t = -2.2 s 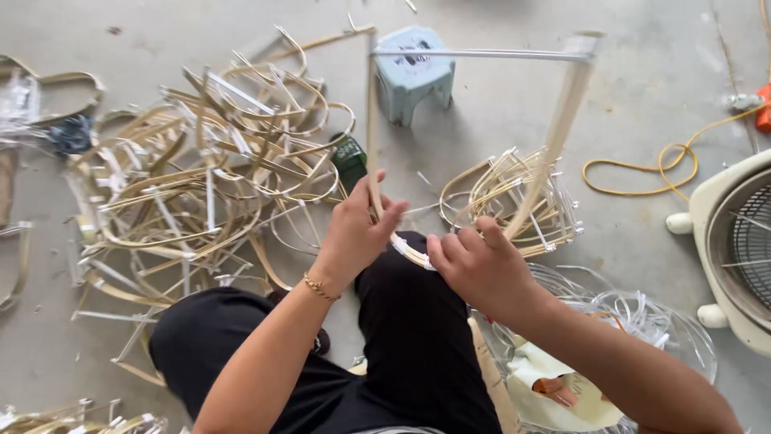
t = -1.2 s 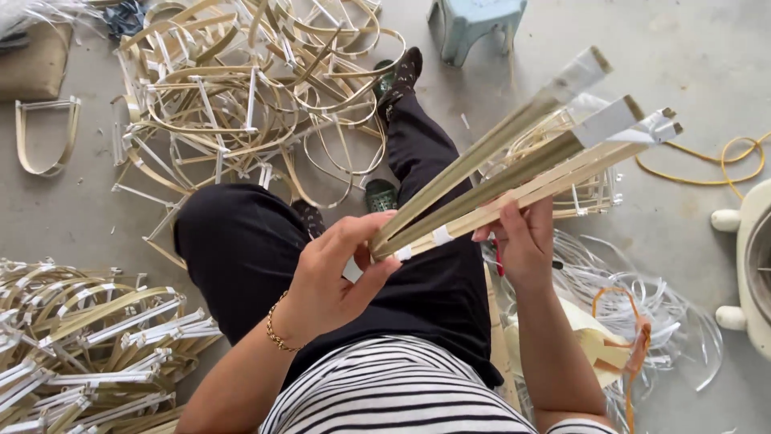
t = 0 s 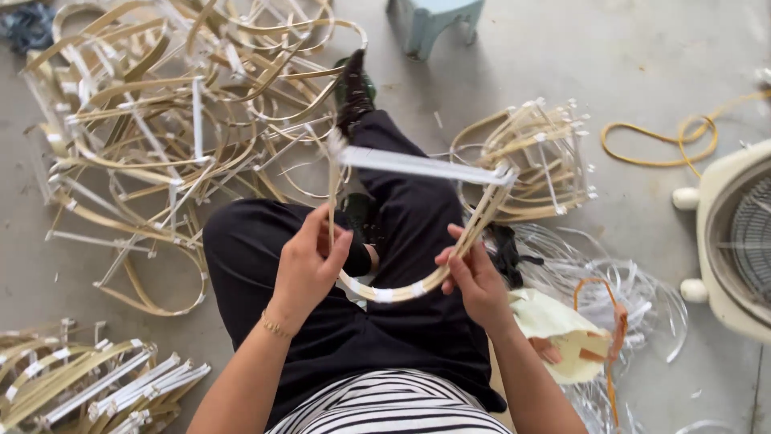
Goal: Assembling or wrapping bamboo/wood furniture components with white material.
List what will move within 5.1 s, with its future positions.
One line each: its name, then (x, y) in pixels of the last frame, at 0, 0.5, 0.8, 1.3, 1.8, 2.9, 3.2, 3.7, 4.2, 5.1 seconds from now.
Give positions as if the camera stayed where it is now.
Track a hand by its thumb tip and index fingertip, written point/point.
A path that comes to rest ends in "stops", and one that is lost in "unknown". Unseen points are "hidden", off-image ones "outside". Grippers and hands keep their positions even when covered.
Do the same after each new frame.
U-shaped bamboo frame with white crossbar: (412, 223) (382, 235) (380, 228) (276, 243) (336, 275) (321, 285) (330, 287) (352, 313) (364, 332) (367, 324)
red-handled pruning shears: hidden hidden hidden (491, 212) (487, 246) (556, 269) (505, 270) (495, 243) (447, 285) (455, 270)
left hand: (348, 237)/(337, 204) (318, 206)/(325, 206) (319, 208)/(330, 193) (279, 159)/(292, 154) (377, 222)/(384, 236) (359, 225)/(369, 238) (367, 231)/(378, 232) (387, 233)/(402, 237) (397, 238)/(411, 250) (399, 231)/(414, 234)
right hand: (458, 256)/(453, 230) (426, 287)/(428, 250) (433, 274)/(433, 236) (439, 269)/(438, 242) (480, 254)/(494, 251) (565, 291)/(560, 280) (505, 308)/(498, 291) (509, 290)/(473, 261) (455, 319)/(448, 290) (466, 310)/(450, 262)

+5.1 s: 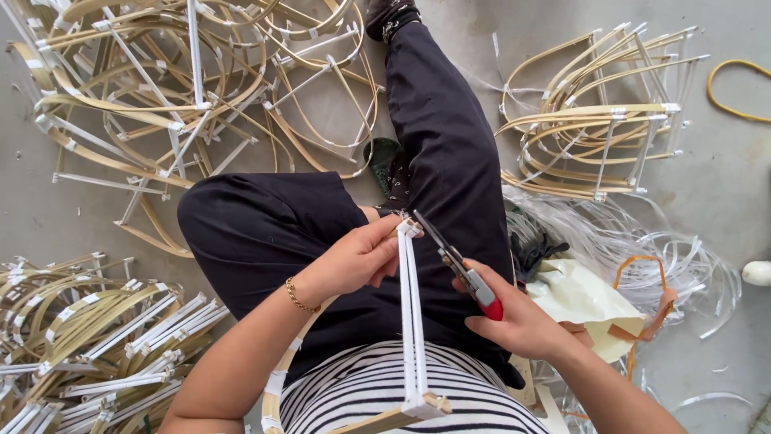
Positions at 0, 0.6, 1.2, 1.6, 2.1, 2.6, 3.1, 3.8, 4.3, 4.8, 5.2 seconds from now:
U-shaped bamboo frame with white crossbar: (359, 344) (370, 346) (367, 332) (343, 322) hidden hidden hidden hidden hidden hidden hidden
red-handled pruning shears: (465, 272) (458, 272) (446, 250) (465, 236) (446, 315) (442, 308) stops
U-shaped bamboo frame with white crossbar: (584, 139) (584, 139) (584, 139) (584, 139) (584, 139) (584, 139) (467, 174) (387, 177) (416, 198) (404, 225) (387, 215)
left hand: (403, 236)/(421, 236) (401, 238)/(419, 237) (398, 231)/(415, 232) (399, 232)/(415, 239) (167, 147)/(171, 153) (260, 166)/(254, 163) (431, 155)/(426, 87) (336, 183)/(356, 173) (356, 212)/(368, 203) (305, 230)/(296, 206) (316, 223)/(312, 204)
right hand: (471, 324)/(461, 264) (468, 316)/(452, 252) (453, 277)/(451, 254) (458, 275)/(455, 251) (465, 362)/(459, 321) (567, 184)/(603, 165) (536, 244)/(555, 200) (438, 307)/(443, 285) (454, 297)/(461, 248) (463, 269)/(457, 247) (467, 243)/(462, 211)

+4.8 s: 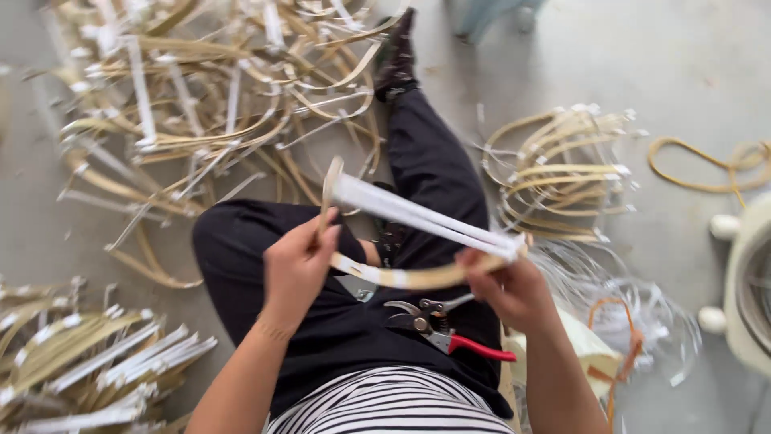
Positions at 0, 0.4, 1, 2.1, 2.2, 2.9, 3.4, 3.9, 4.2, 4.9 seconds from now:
U-shaped bamboo frame with white crossbar: (416, 239) (398, 231) hidden hidden hidden hidden hidden hidden hidden hidden
U-shaped bamboo frame with white crossbar: hidden (593, 181) (575, 183) (463, 214) (460, 218) (444, 234) (422, 226) (281, 79) hidden hidden
U-shaped bamboo frame with white crossbar: hidden hidden hidden hidden hidden hidden hidden (577, 174) (577, 174) (605, 178)
left hand: (334, 231)/(328, 208) (341, 228)/(339, 211) (341, 206)/(342, 198) (399, 206)/(394, 176) (392, 214)/(386, 175) (372, 214)/(358, 175) (385, 215)/(386, 218) (247, 94)/(248, 105) (316, 192)/(315, 184) (382, 212)/(395, 222)
right hand: (473, 276)/(468, 256) (475, 255)/(470, 226) (544, 189)/(550, 181) (550, 230)/(511, 205) (527, 225)/(517, 200) (487, 266)/(500, 228) (481, 276)/(501, 242) (590, 200)/(609, 180) (534, 200)/(538, 193) (614, 239)/(612, 233)

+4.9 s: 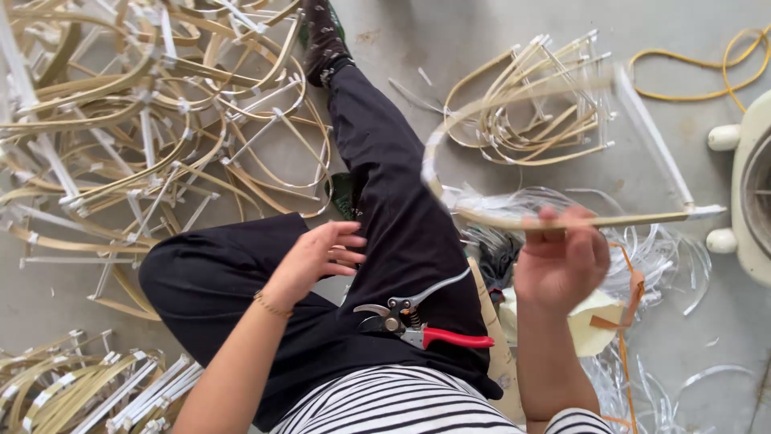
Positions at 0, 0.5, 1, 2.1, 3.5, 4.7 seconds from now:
U-shaped bamboo frame with white crossbar: (560, 157) (383, 232) (375, 232) (172, 154) hidden hidden
U-shaped bamboo frame with white crossbar: hidden hidden hidden hidden (296, 195) (271, 206)
left hand: (332, 225)/(355, 226) (332, 237)/(340, 212) (322, 240)/(325, 208) (100, 164)/(117, 154) (274, 223)/(318, 234) (234, 269)/(248, 269)
right hand: (580, 223)/(577, 216) (402, 332)/(398, 329) (419, 297)/(434, 288) (514, 186)/(521, 161) (433, 242)/(429, 234) (422, 222)/(424, 192)

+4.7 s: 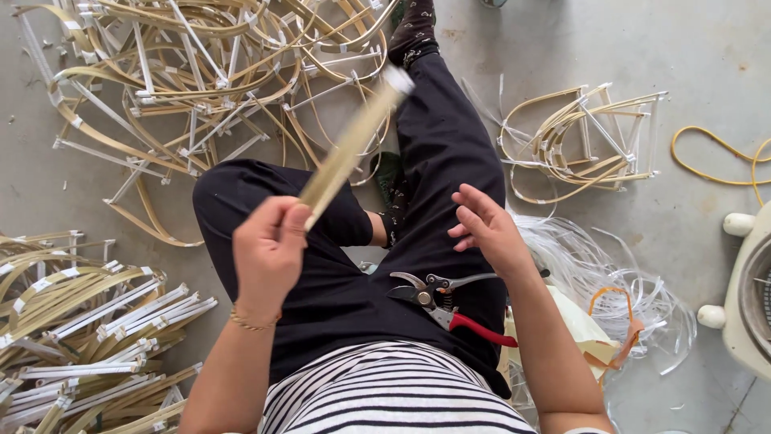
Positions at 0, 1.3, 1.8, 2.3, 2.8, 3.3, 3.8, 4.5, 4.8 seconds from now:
U-shaped bamboo frame with white crossbar: (349, 157) (426, 220) (428, 224) (203, 57) hidden hidden hidden hidden hidden
U-shaped bamboo frame with white crossbar: hidden hidden hidden hidden hidden (587, 126) (402, 161) (451, 170) (485, 201)
left hand: (304, 206)/(309, 213) (355, 197)/(358, 178) (370, 197)/(379, 177) (212, 106)/(201, 103) (329, 175)/(333, 173) (344, 182)/(351, 183) (401, 196)/(413, 190) (359, 185)/(353, 153) (354, 200)/(345, 157)
right hand: (462, 211)/(463, 187) (458, 262)/(454, 230) (449, 301)/(440, 258) (534, 196)/(531, 186) (491, 197)/(500, 190) (592, 167)/(607, 157) (458, 289)/(450, 265) (450, 269)/(450, 238) (474, 253)/(476, 225)

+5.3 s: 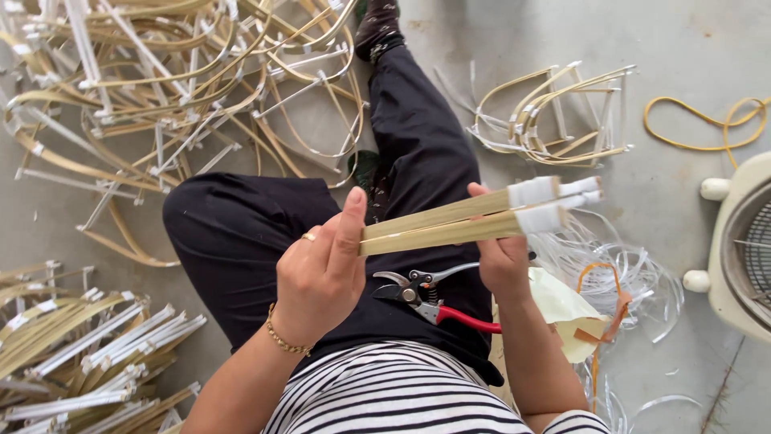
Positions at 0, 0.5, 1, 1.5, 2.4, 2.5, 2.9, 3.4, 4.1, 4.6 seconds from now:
U-shaped bamboo frame with white crossbar: (476, 217) (437, 199) (287, 135) hidden hidden hidden hidden hidden hidden hidden
U-shaped bamboo frame with white crossbar: hidden hidden hidden hidden (555, 148) (564, 142) (589, 164) (381, 202) (390, 211) (374, 229)
left hand: (352, 228)/(356, 189) (334, 202)/(330, 162) (262, 169)/(271, 154) (327, 200)/(318, 187) (318, 209)/(310, 200) (320, 209)/(311, 199) (329, 205)/(318, 200) (310, 168)/(353, 182) (296, 196)/(315, 226) (308, 183)/(311, 166)
right hand: (478, 218)/(475, 190) (458, 246)/(458, 224) (461, 241)/(472, 206) (505, 199)/(509, 188) (524, 168)/(530, 159) (546, 165)/(547, 160) (601, 177)/(615, 156) (391, 281)/(365, 262) (461, 214)/(438, 197) (420, 261)/(409, 234)

